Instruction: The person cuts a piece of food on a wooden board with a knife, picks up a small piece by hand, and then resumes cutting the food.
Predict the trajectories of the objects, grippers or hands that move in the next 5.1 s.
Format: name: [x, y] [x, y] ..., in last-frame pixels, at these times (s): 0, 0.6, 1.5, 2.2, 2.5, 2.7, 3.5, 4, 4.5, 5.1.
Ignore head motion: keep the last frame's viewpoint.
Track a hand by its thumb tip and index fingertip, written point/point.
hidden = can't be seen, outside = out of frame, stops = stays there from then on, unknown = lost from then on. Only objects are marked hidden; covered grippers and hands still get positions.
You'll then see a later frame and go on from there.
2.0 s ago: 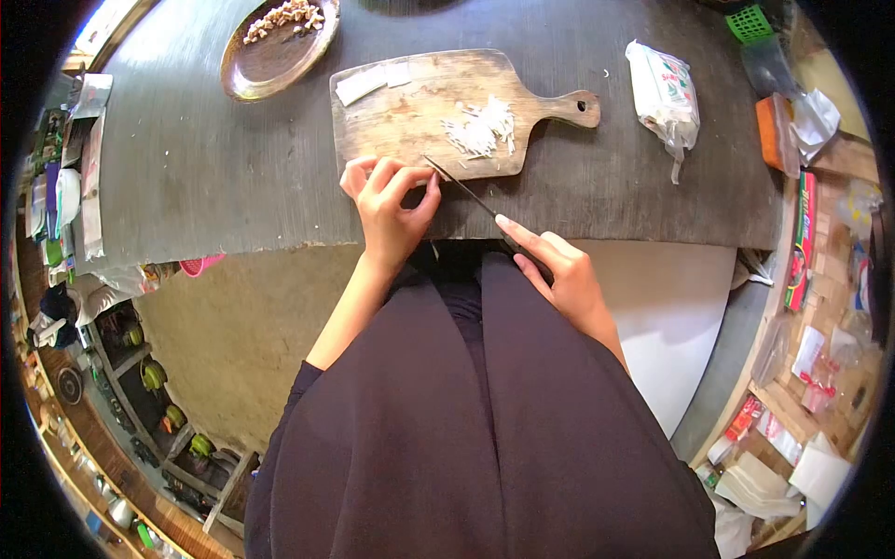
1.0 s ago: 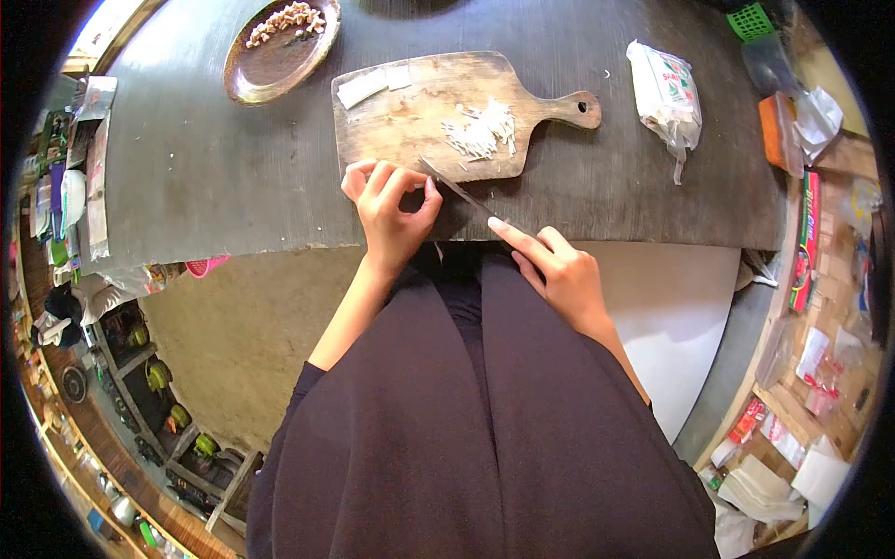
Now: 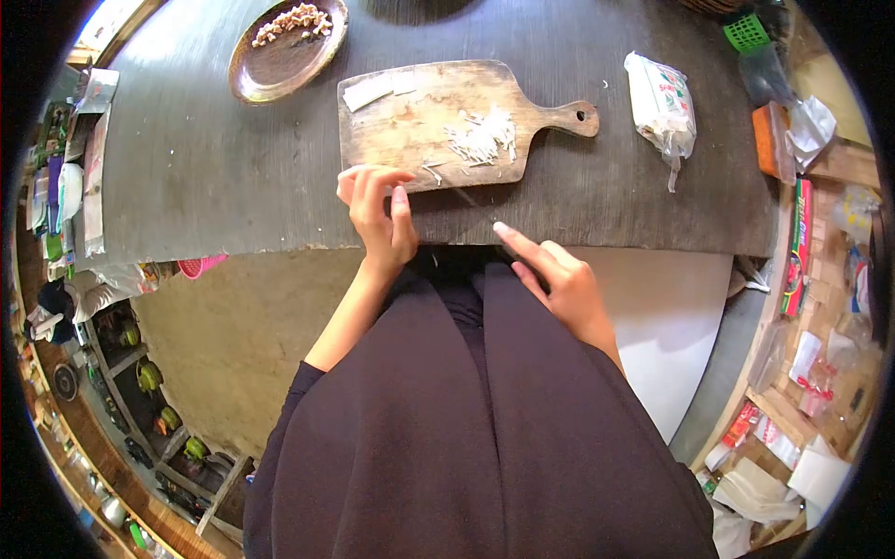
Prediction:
dark-handled kitchen knife: [487, 217] [490, 199] [498, 152] [489, 173] [489, 182] [492, 191] [505, 204] [504, 206] [506, 208] [530, 178]
small thin white food slice: [404, 82] [404, 82] [401, 76] [429, 133] [416, 138] [415, 141] [423, 147] [426, 151] [428, 153] [427, 141]
left hand: [401, 189]/[405, 180] [366, 156]/[362, 144] [402, 88]/[400, 66] [420, 127]/[423, 119] [395, 138]/[399, 120] [401, 142]/[401, 120] [425, 155]/[416, 116] [417, 160]/[415, 119] stops
right hand: [521, 264]/[506, 224] [519, 248]/[503, 206] [513, 209]/[555, 136] [513, 228]/[529, 171] [523, 234]/[530, 178] [527, 239]/[530, 184] [537, 252]/[536, 198] [534, 251]/[537, 194] [537, 255]/[543, 191] [550, 239]/[562, 183]

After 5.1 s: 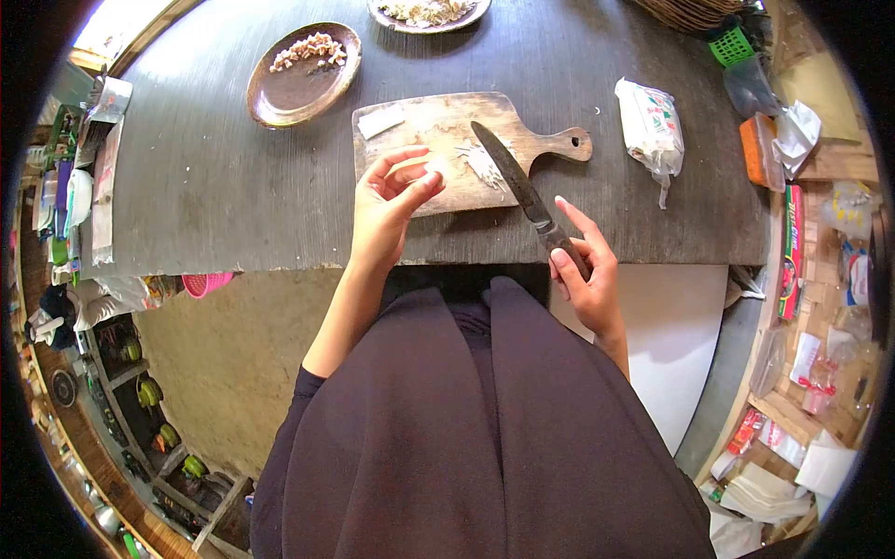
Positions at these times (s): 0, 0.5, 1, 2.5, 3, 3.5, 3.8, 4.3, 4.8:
dark-handled kitchen knife: [530, 200] [544, 155] [531, 136] [492, 138] [521, 128] [524, 126] [517, 127] [526, 125] [529, 124]
small thin white food slice: [438, 168] [479, 198] [483, 202] [485, 207] [475, 203] [480, 200] [477, 199] [483, 200] [486, 199]
left hand: [431, 179]/[423, 149] [465, 200]/[460, 185] [472, 210]/[468, 202] [467, 213]/[467, 202] [461, 211]/[461, 196] [465, 209]/[465, 197] [461, 205]/[464, 198] [469, 210]/[472, 205] [469, 210]/[472, 201]
right hand: [549, 255]/[559, 203] [513, 231]/[557, 166] [495, 218]/[534, 150] [493, 213]/[509, 143] [484, 213]/[528, 143] [484, 211]/[521, 146] [479, 206]/[518, 144] [489, 202]/[524, 145] [487, 209]/[526, 146]

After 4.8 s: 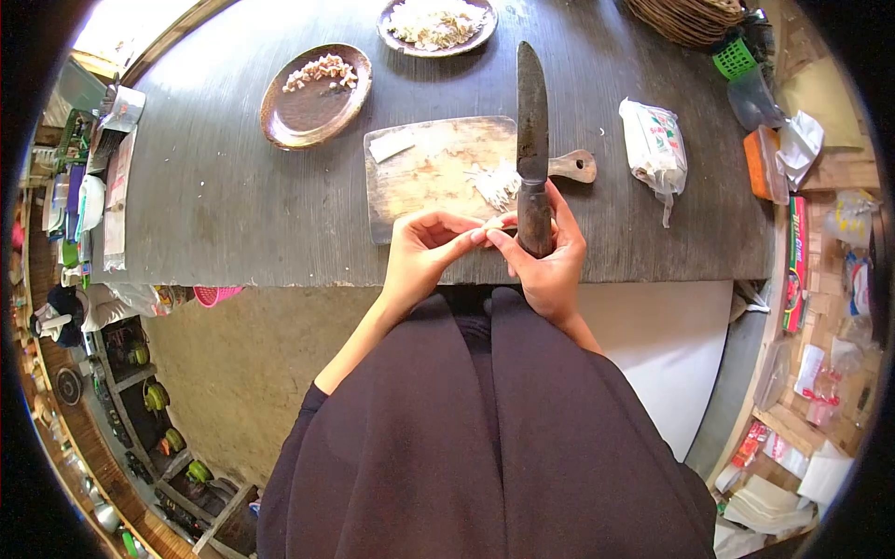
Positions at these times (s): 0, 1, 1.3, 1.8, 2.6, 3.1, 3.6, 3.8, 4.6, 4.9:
dark-handled kitchen knife: [533, 152] [543, 156] [542, 159] [534, 161] [532, 157] [526, 156] [535, 164] [529, 183] [500, 246] [501, 250]
small thin white food slice: [492, 225] [490, 231] [491, 230] [487, 231] [484, 230] [484, 225] [460, 216] [455, 208] stops
left hand: [476, 235]/[479, 226] [472, 238]/[480, 230] [474, 242]/[480, 234] [476, 243]/[476, 231] [477, 239]/[473, 223] [479, 234]/[472, 206] [454, 224]/[447, 213] [447, 216]/[442, 208] [451, 215]/[453, 206] [451, 216]/[453, 207]
right hand: [493, 235]/[530, 173] [496, 235]/[535, 175] [495, 238]/[534, 178] [490, 241]/[528, 180] [490, 240]/[529, 176] [490, 237]/[528, 174] [502, 231]/[537, 176] [518, 241]/[538, 191] [519, 290]/[508, 255] [514, 292]/[504, 256]

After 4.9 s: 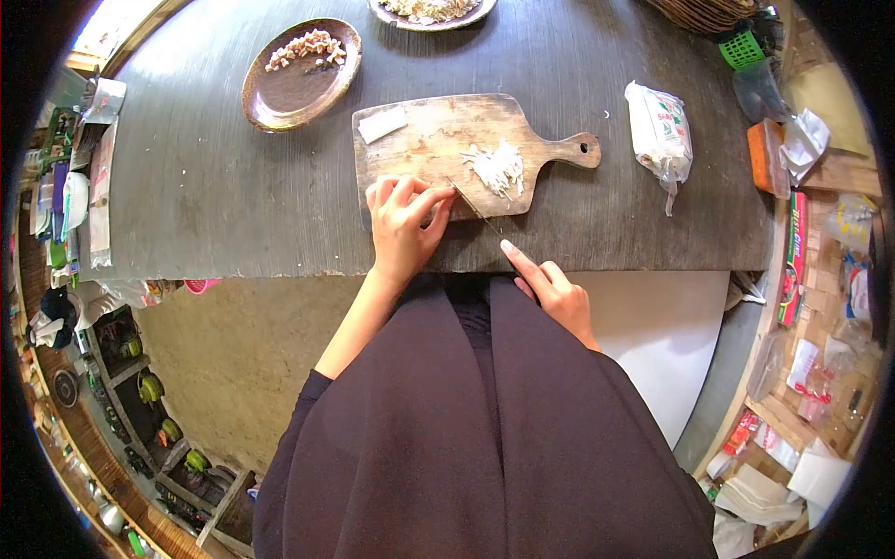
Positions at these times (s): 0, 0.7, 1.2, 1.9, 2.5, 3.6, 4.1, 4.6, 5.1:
dark-handled kitchen knife: [501, 238] [497, 239] [497, 239] [497, 236] [490, 228] [487, 229] [487, 231] [490, 237] [482, 230]

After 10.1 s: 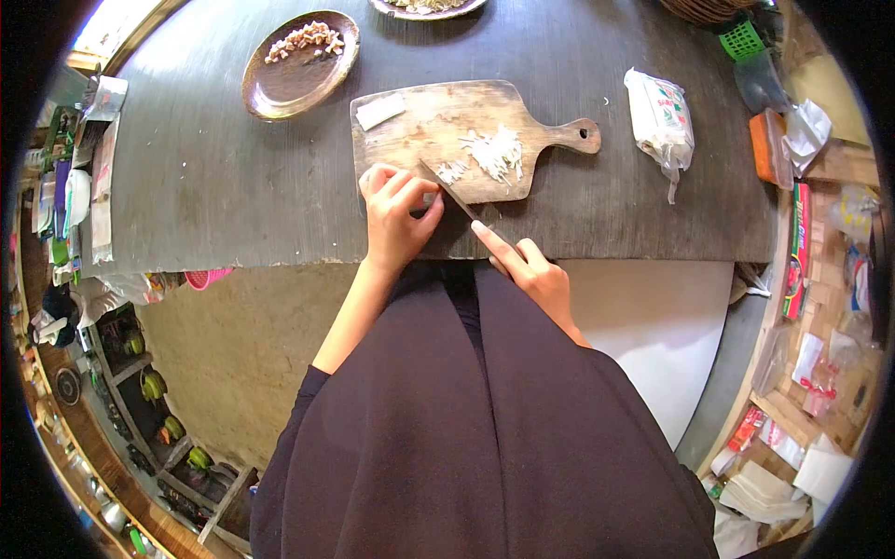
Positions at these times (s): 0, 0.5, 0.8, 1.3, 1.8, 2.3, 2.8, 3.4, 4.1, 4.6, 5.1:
dark-handled kitchen knife: [471, 217] [475, 224] [471, 217] [480, 224] [478, 223] [483, 223] [487, 231] [489, 231] [484, 219] [476, 220] [482, 227]
right hand: [491, 262]/[477, 224] [497, 268]/[482, 231] [491, 263]/[476, 226] [498, 267]/[485, 230] [498, 267]/[485, 230] [499, 264]/[488, 230] [506, 272]/[493, 239] [504, 273]/[493, 239] [500, 262]/[489, 227] [495, 264]/[483, 228] [507, 270]/[491, 236]

